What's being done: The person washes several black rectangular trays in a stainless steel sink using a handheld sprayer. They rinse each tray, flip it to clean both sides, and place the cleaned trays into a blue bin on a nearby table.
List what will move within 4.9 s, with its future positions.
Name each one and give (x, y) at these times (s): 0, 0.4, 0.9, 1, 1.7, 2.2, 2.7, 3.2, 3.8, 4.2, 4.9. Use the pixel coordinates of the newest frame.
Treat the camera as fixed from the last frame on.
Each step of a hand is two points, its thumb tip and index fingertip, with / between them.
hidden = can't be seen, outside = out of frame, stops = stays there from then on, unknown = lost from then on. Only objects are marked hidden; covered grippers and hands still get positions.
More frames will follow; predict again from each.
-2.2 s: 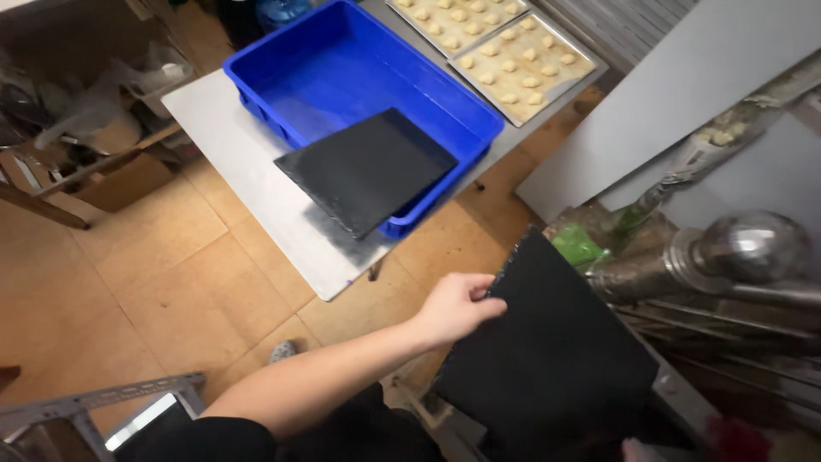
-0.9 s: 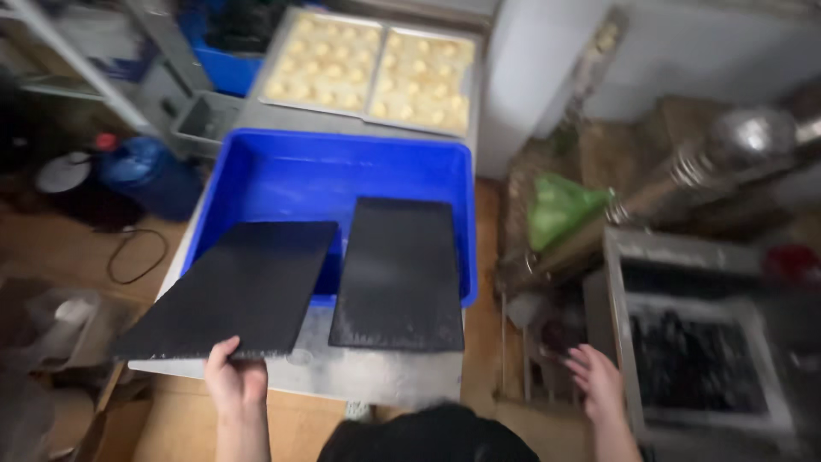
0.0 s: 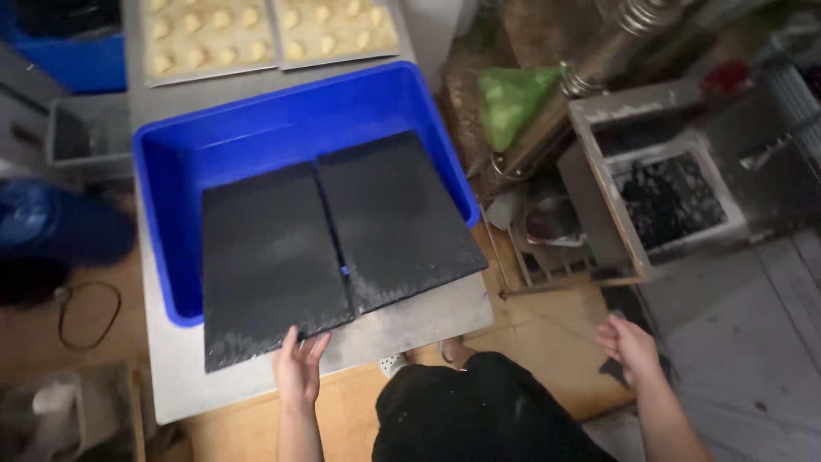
black rectangular slate tray: (269, 263) (254, 241) hidden hidden hidden hidden hidden hidden hidden hidden hidden
black rectangular slate tray: (667, 201) (667, 201) (667, 201) (667, 201) (640, 213) (625, 222) (624, 224) (626, 222) (680, 199) (656, 208) (650, 210)
chrome sprayer with flexible hose: (754, 159) (754, 159) (754, 159) (754, 159) (754, 159) (754, 159) (754, 159) (754, 159) (754, 159) (754, 159) (695, 132)
left hand: (289, 333)/(299, 327) (382, 343)/(390, 338) (589, 272)/(578, 261) (622, 256)/(610, 246) (601, 233)/(580, 238) (583, 239)/(555, 247) (583, 233)/(559, 248) (586, 236)/(572, 248) (645, 214)/(634, 216) (618, 220)/(604, 223) (606, 214)/(598, 219)
right hand: (613, 314)/(605, 318) (634, 349)/(627, 347) (726, 290)/(714, 288) (733, 272)/(721, 271) (682, 209)/(684, 209) (674, 226)/(670, 233) (668, 236)/(664, 238) (668, 230)/(661, 235) (771, 81)/(755, 82) (775, 75)/(740, 85) (641, 159)/(631, 143)

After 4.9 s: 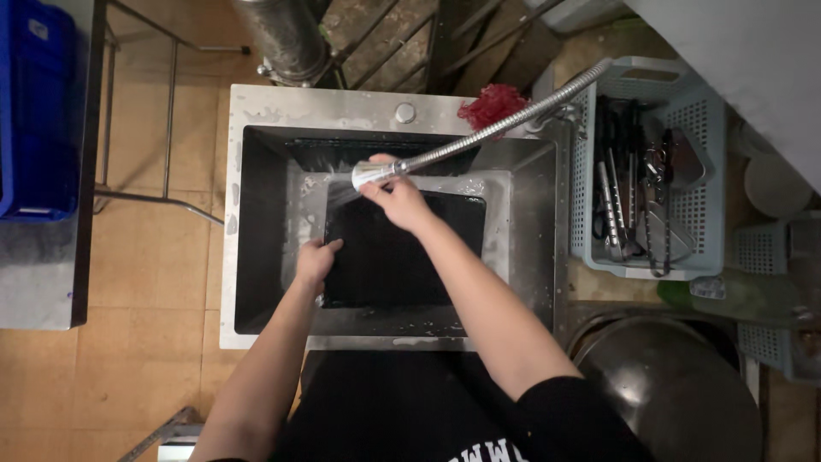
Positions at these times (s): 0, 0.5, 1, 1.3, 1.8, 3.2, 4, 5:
black rectangular slate tray: (400, 250) (400, 240) (400, 242) (400, 243) (406, 243) (319, 255) (397, 235) (389, 230)
chrome sprayer with flexible hose: (375, 173) (394, 234) (374, 224) (398, 213) (496, 226) (403, 217) (392, 226) (376, 226)
left hand: (342, 239)/(343, 240) (342, 223)/(341, 221) (344, 235)/(338, 219) (346, 237)/(339, 229) (361, 239)/(351, 235) (255, 270)/(274, 246) (339, 251)/(351, 220) (329, 226)/(328, 222)
right hand: (360, 186)/(370, 159) (388, 248)/(386, 223) (369, 238)/(367, 212) (392, 226)/(392, 200) (484, 236)/(488, 209) (400, 225)/(401, 198) (385, 238)/(387, 206) (373, 240)/(376, 209)

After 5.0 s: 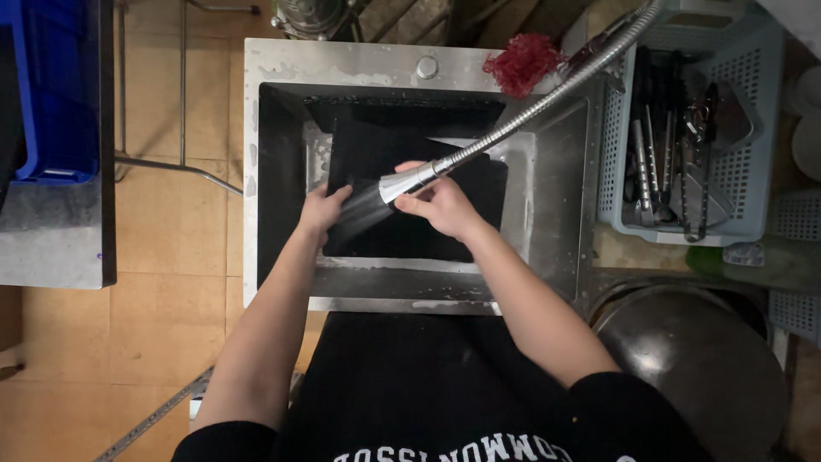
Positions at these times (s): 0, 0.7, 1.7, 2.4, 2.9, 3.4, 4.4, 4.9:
black rectangular slate tray: (410, 195) (423, 210) (336, 231) (284, 248) (257, 249) (328, 119) outside outside
chrome sprayer with flexible hose: (407, 181) (463, 210) (464, 199) (464, 199) (464, 199) (464, 199) hidden hidden
left hand: (350, 190)/(349, 186) (379, 237)/(379, 189) (297, 260)/(282, 210) (273, 271)/(250, 228) (230, 280)/(201, 220) (89, 314)/(108, 292) (39, 267)/(14, 252) (64, 335)/(72, 335)
right hand: (397, 203)/(398, 171) (494, 192)/(471, 192) (645, 84)/(580, 85) (478, 247)/(478, 223) (329, 286)/(317, 257) (353, 141)/(372, 133) outside outside

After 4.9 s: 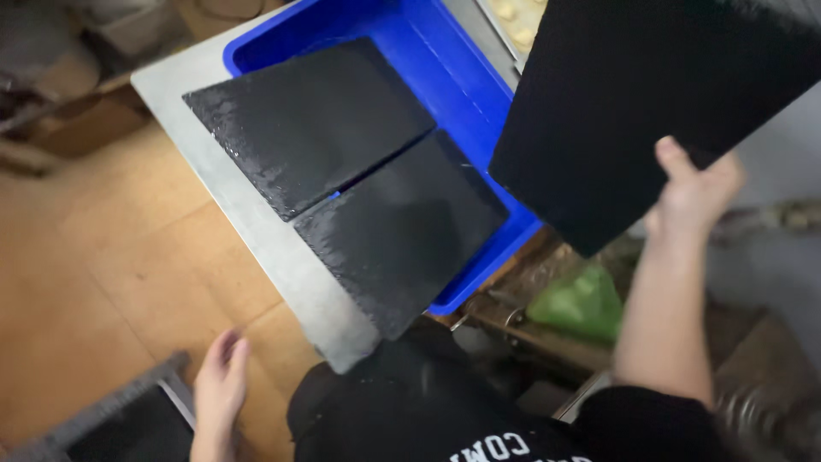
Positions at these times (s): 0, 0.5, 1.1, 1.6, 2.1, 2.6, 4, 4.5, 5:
black rectangular slate tray: (400, 231) (397, 238) (389, 245) (358, 274) (325, 278) (334, 279) (374, 214) stops
black rectangular slate tray: (641, 96) (594, 38) (590, 75) (558, 120) (558, 126) (553, 128) (585, 194) stops
black rectangular slate tray: outside outside outside outside outside outside outside outside (502, 451)
left hand: (243, 346)/(234, 334) (329, 290)/(329, 285) (314, 293)/(317, 287) (273, 317)/(280, 311) (248, 327)/(245, 321) (254, 326)/(256, 320) (431, 335)/(440, 324) (544, 446)/(535, 415) (508, 431)/(491, 412)
right hand: (662, 146)/(695, 121) (596, 100)/(605, 87) (580, 139)/(593, 122) (559, 167)/(567, 151) (545, 173)/(546, 165) (548, 172)/(544, 168) outside outside outside

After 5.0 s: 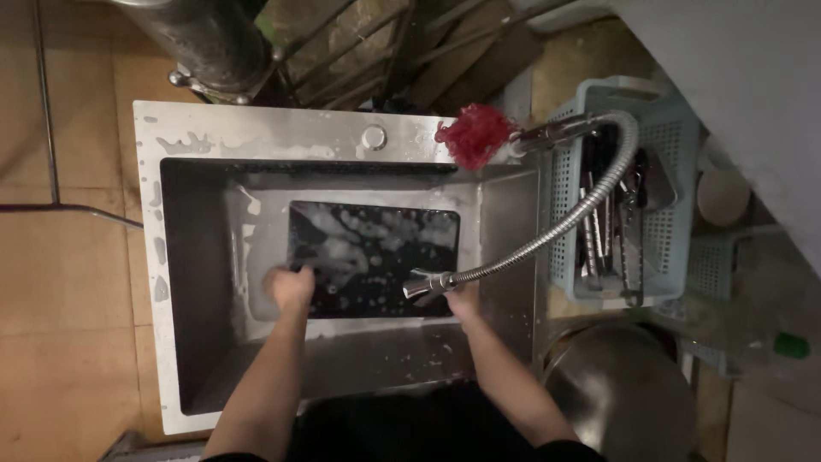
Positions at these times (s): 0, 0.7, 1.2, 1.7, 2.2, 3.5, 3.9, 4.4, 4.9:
black rectangular slate tray: (375, 261) (379, 275) (341, 279) (268, 222) (309, 248) (358, 268) (365, 264) (376, 257) (388, 238)
left hand: (310, 261)/(285, 263) (320, 282)/(311, 282) (290, 267)/(283, 271) (265, 251)/(253, 251) (290, 249)/(278, 248) (299, 262)/(308, 251) (323, 283)/(320, 250) (328, 301)/(327, 251) (308, 270)/(303, 239)
right hand: (438, 274)/(457, 264) (500, 226)/(503, 214) (567, 90)/(548, 74) unknown

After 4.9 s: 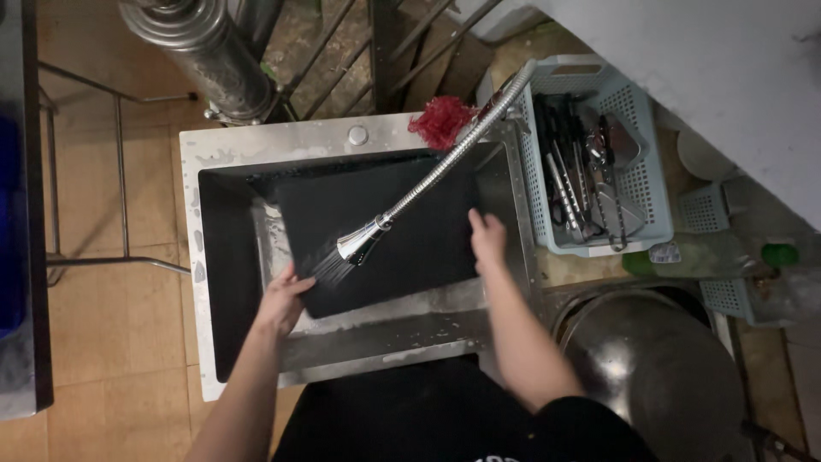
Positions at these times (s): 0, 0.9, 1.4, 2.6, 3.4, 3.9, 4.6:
black rectangular slate tray: (381, 235) (295, 257) (312, 243) (374, 260) (373, 262) (373, 263) (374, 256)
chrome sprayer with flexible hose: (362, 239) (362, 239) (392, 249) (468, 235) (372, 230) (349, 235) (369, 264)
left hand: (316, 276)/(311, 251) (246, 280)/(238, 275) (279, 271)/(268, 264) (338, 263)/(310, 227) (321, 278)/(330, 268) (318, 259)/(320, 263) (315, 260)/(315, 252)
right hand: (472, 205)/(471, 213) (391, 243)/(382, 235) (381, 263)/(390, 241) (444, 244)/(458, 230) (352, 244)/(352, 214) (339, 244)/(338, 216) (358, 276)/(349, 247)

